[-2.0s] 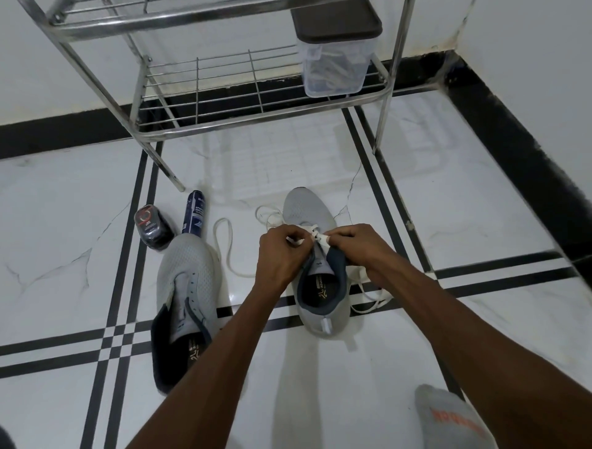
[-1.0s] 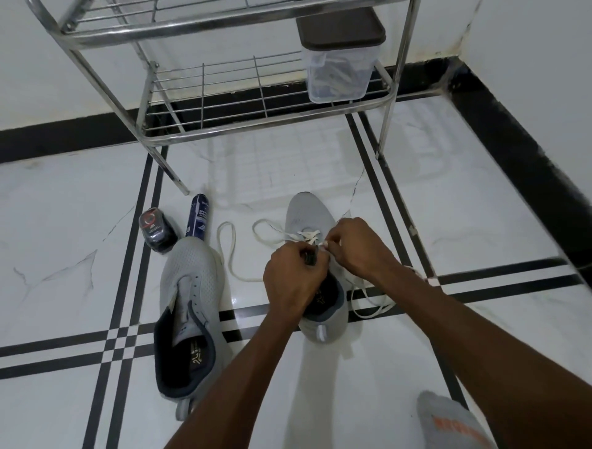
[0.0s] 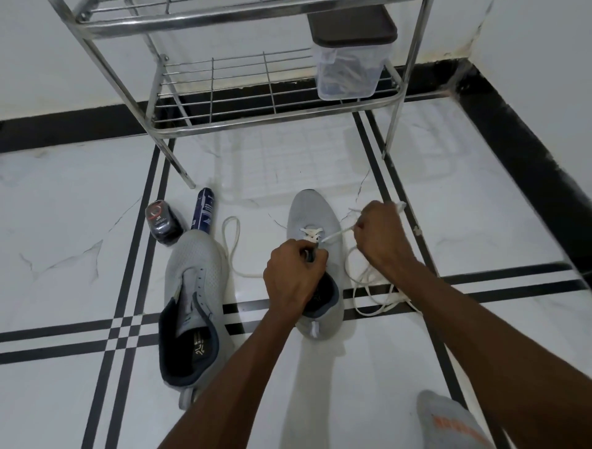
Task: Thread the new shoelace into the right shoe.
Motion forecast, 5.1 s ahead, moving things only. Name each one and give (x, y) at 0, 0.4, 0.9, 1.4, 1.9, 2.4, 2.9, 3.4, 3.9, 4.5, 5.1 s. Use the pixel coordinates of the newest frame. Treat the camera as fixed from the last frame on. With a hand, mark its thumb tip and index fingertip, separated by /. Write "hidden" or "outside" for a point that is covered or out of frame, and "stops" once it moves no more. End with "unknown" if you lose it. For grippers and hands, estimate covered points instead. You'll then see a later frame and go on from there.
white shoelace: (333, 235) (318, 236) (348, 211) (325, 211) (313, 219) (308, 229) (292, 220) (293, 221) (296, 222) (276, 242) (293, 239)
left hand: (320, 248)/(317, 256) (308, 230)/(305, 233) (348, 221)/(340, 191) (305, 191)/(310, 194) (329, 212)/(327, 195) (304, 238)/(294, 237) (285, 248)/(293, 247) (284, 244)/(294, 247) (289, 242)/(292, 248) (233, 228)/(225, 216) (294, 241)/(287, 237)
right hand: (363, 228)/(362, 239) (330, 237)/(340, 246) (350, 200)/(355, 210) (347, 195)/(352, 203) (343, 201)/(346, 207) (322, 218)/(315, 219) (303, 242)/(302, 246) (305, 249)/(305, 253) (303, 245)/(302, 246) (301, 248)/(303, 254) (301, 248)/(304, 254)

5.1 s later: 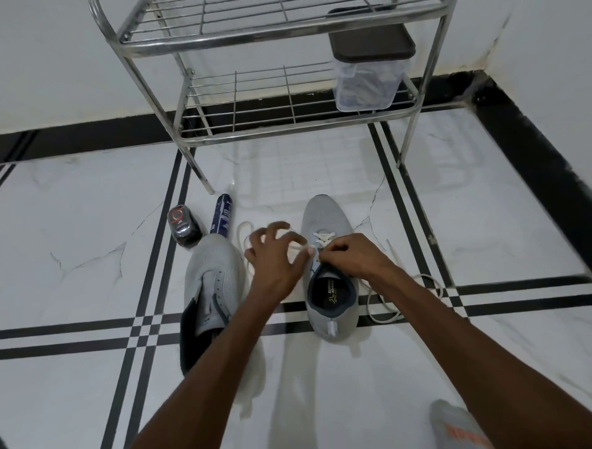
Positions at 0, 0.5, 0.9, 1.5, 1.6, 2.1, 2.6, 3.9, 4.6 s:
white shoelace: (310, 244) (311, 248) (306, 250) (285, 241) (298, 257) (287, 239) (287, 210) (310, 237) (320, 240)
left hand: (310, 247)/(304, 243) (304, 241)/(302, 235) (303, 249)/(297, 266) (269, 230)/(272, 233) (262, 230)/(268, 236) (253, 221)/(257, 235) (264, 218)/(269, 239) (286, 217)/(286, 219) (324, 251)/(326, 253)
right hand: (318, 254)/(320, 260) (319, 254)/(319, 257) (318, 256)/(325, 262) (305, 240)/(302, 250) (328, 221)/(321, 228) (307, 188)/(301, 184) (324, 197)/(316, 192) (325, 247)/(331, 233) (342, 256)/(336, 254)

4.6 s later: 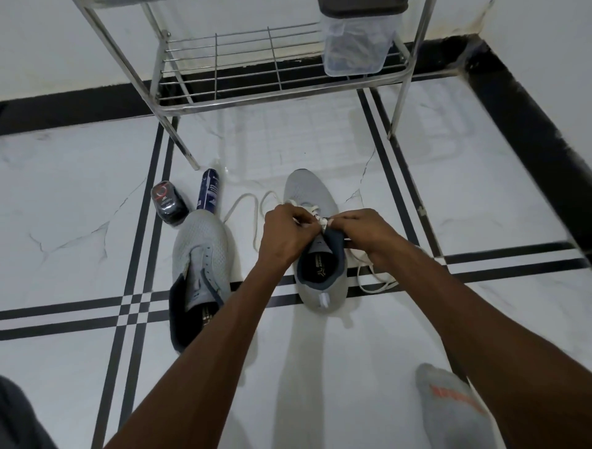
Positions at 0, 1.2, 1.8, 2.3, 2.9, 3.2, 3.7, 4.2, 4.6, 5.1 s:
white shoelace: (310, 212) (310, 214) (327, 218) (317, 213) (337, 191) (322, 196) (315, 198) (305, 215) (300, 210) (298, 206)
left hand: (314, 224)/(316, 225) (320, 221)/(314, 239) (318, 223)/(313, 237) (307, 209)/(300, 195) (346, 194)/(344, 184) (329, 192)/(320, 170) (312, 188)/(311, 190) (316, 235)/(301, 230) (294, 224)/(295, 227) (299, 224)/(298, 228)
right hand: (332, 228)/(326, 226) (329, 224)/(330, 226) (361, 204)/(352, 204) (333, 216)/(333, 219) (344, 183)/(346, 186) (343, 183)/(345, 186) (328, 190)/(331, 192) (318, 195)/(308, 202) (304, 223)/(301, 226) (303, 229)/(312, 236)

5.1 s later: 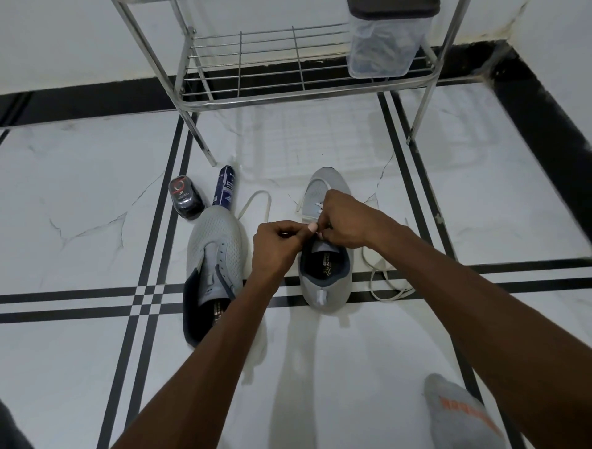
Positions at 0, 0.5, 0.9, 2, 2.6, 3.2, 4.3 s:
white shoelace: (314, 207) (316, 207) (299, 213) (301, 214) (308, 219) (274, 191) (279, 200)
grey sneaker with navy lining: (326, 240) (329, 235) (330, 231) stops
left hand: (315, 225)/(313, 229) (307, 225)/(309, 228) (256, 198)/(264, 201) (285, 202)/(278, 188) (306, 224)/(301, 222) (249, 176)/(248, 201) (263, 180)/(261, 187)
right hand: (319, 231)/(326, 238) (319, 217)/(325, 221) (328, 228)/(323, 236) (319, 229)/(324, 238) (317, 228)/(326, 239) (298, 201)/(294, 210) (291, 205)/(286, 210)

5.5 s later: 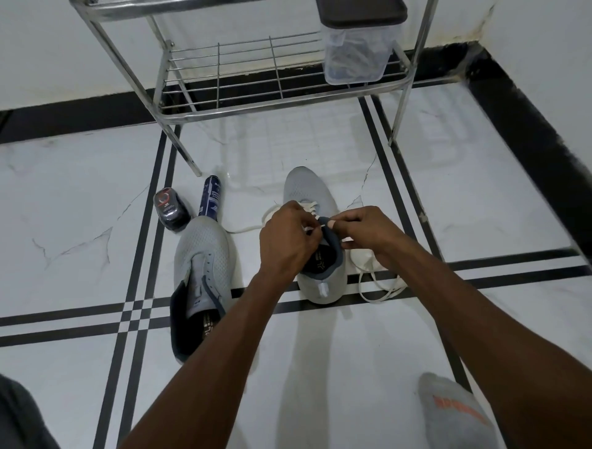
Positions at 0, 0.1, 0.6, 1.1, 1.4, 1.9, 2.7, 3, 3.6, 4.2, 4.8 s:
white shoelace: (303, 206) (304, 206) (308, 209) (308, 211) (320, 217) (329, 216) (308, 210) (308, 210) (293, 198) (306, 200) (302, 190)
left hand: (319, 225)/(319, 224) (318, 224)/(317, 225) (316, 223)/(315, 226) (332, 228)/(320, 244) (324, 231)/(317, 246) (325, 232)/(321, 241) (302, 217)/(298, 224) (292, 215)/(293, 225) (287, 163)/(294, 168) (297, 186)/(303, 197) (295, 182)/(303, 202)
right hand: (331, 225)/(328, 227) (330, 225)/(327, 226) (325, 224)/(323, 225) (331, 219)/(324, 227) (368, 192)/(373, 177) (353, 206)/(359, 176) (318, 218)/(319, 218) (319, 221)/(323, 223) (300, 196)/(291, 197) (313, 206)/(311, 200) (303, 193)/(307, 189)

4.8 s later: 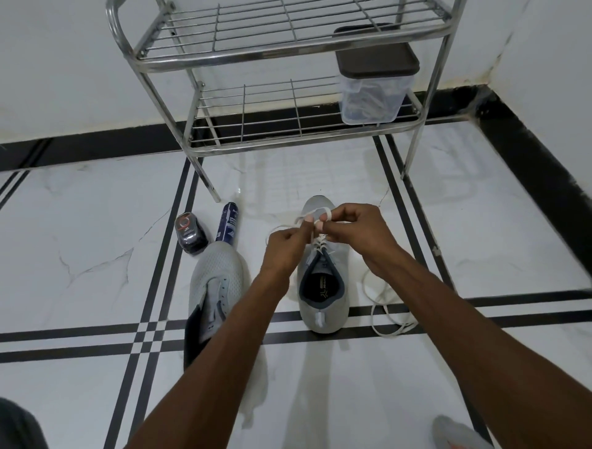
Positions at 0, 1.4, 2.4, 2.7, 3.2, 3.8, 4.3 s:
white shoelace: (317, 222) (322, 238) (328, 141) (323, 138) (336, 159) (322, 243) (322, 250)
left hand: (312, 214)/(318, 233) (293, 236)/(300, 245) (303, 59)/(316, 61) (304, 38)/(309, 48) (290, 74)/(293, 83) (308, 252)/(316, 249) (312, 257)/(308, 265)
right hand: (319, 225)/(322, 221) (346, 227)/(341, 231) (327, 49)/(312, 57) (319, 39)/(312, 39) (328, 74)/(325, 76) (323, 252)/(328, 255) (341, 257)/(341, 261)

